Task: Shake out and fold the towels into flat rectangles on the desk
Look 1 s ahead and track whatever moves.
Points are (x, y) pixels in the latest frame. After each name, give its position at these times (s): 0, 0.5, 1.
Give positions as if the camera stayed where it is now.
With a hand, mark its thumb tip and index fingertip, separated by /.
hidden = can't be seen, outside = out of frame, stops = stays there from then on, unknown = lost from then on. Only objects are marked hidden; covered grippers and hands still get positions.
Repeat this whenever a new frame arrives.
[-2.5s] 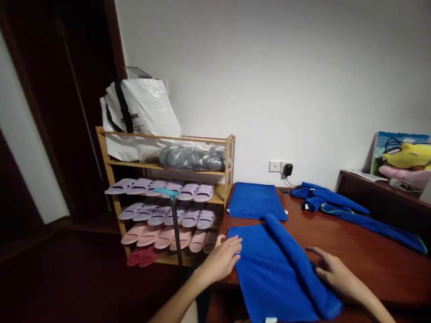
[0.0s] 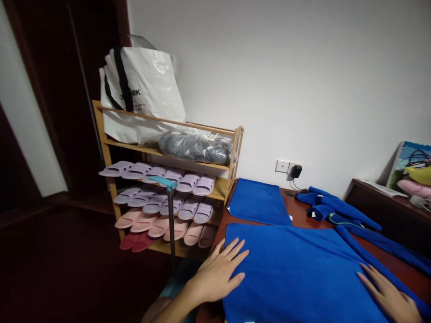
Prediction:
left hand: (244, 275)/(252, 252) (230, 279)/(243, 256) (231, 229)/(232, 221)

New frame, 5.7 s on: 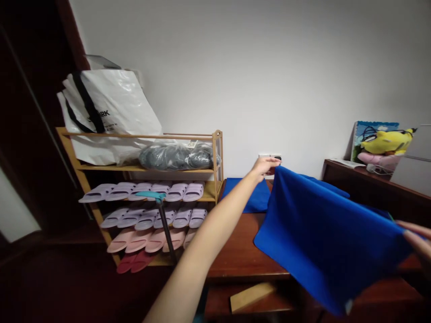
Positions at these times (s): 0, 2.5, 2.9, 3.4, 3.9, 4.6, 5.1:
blue towel: (327, 235) (251, 230) (252, 233) (257, 256) (258, 269) (261, 265) (266, 241)
left hand: (279, 165)/(281, 163) (234, 194)/(233, 190) (244, 207)/(242, 199) (247, 230)/(245, 217) (246, 262)/(247, 240) (221, 245)/(217, 240) (208, 200)/(203, 199)

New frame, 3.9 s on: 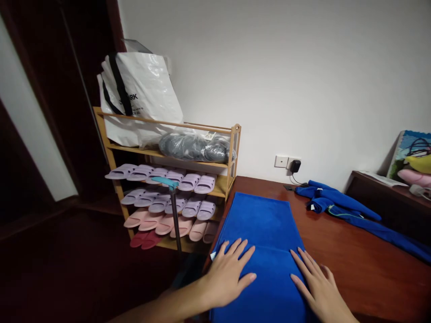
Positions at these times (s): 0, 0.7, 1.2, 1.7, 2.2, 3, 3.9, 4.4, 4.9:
blue towel: (266, 285) (271, 283) (288, 265) (284, 246) (273, 240) (262, 227) (258, 237) (257, 234) (256, 227)
left hand: (253, 275)/(257, 249) (229, 250)/(224, 243) (224, 203)/(218, 200) (217, 172)/(209, 173) (232, 163)/(224, 164) (241, 174)/(240, 174) (258, 202)/(258, 194) (252, 198)/(248, 193) (254, 194)/(249, 189)
right hand: (294, 278)/(292, 252) (325, 268)/(332, 269) (393, 238)/(388, 228) (403, 214)/(398, 202) (352, 187)/(348, 188) (301, 186)/(302, 190) (265, 207)/(269, 198) unknown

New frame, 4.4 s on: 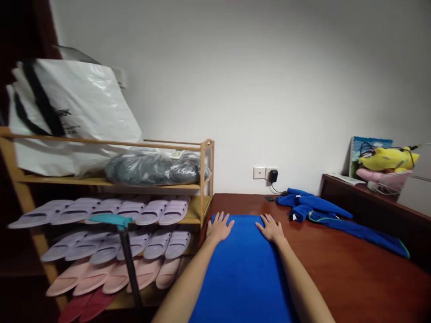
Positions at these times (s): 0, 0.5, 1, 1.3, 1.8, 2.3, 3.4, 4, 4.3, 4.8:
blue towel: (242, 265) (240, 255) (243, 251) (248, 253) (243, 233) (241, 218) (244, 220) stops
left hand: (234, 221)/(228, 215) (235, 215)/(230, 209) (235, 207)/(232, 202) (247, 240)/(249, 224) (241, 261)/(246, 240) (238, 237)/(238, 230) (234, 230)/(234, 224) (229, 231)/(233, 226) stops

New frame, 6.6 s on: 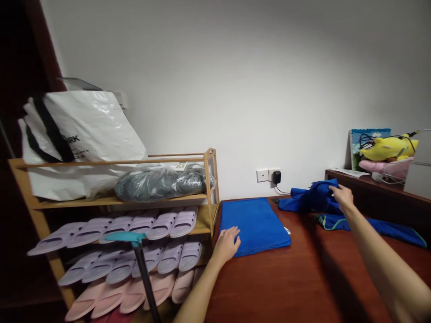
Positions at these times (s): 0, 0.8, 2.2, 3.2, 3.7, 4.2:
blue towel: hidden (271, 296) (271, 302) (271, 301) (269, 287) (270, 287)
left hand: (238, 238)/(242, 232) (234, 255)/(241, 254) outside/(245, 300) (223, 317)/(244, 296) (226, 307)/(246, 289) (235, 299)/(241, 295)

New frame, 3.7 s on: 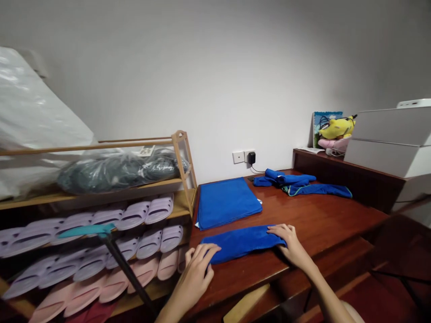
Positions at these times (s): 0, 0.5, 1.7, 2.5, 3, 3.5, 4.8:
blue towel: (241, 242) (241, 243) (240, 247) (250, 250) (248, 263) (255, 264) (278, 252)
left hand: (206, 265)/(222, 249) (214, 258)/(218, 255) (232, 211)/(233, 209) (207, 233)/(207, 239) (203, 250)/(212, 242) (184, 255)/(184, 260) (225, 286)/(229, 257)
right hand: (279, 244)/(267, 233) (278, 236)/(270, 231) (247, 207)/(244, 206) unknown

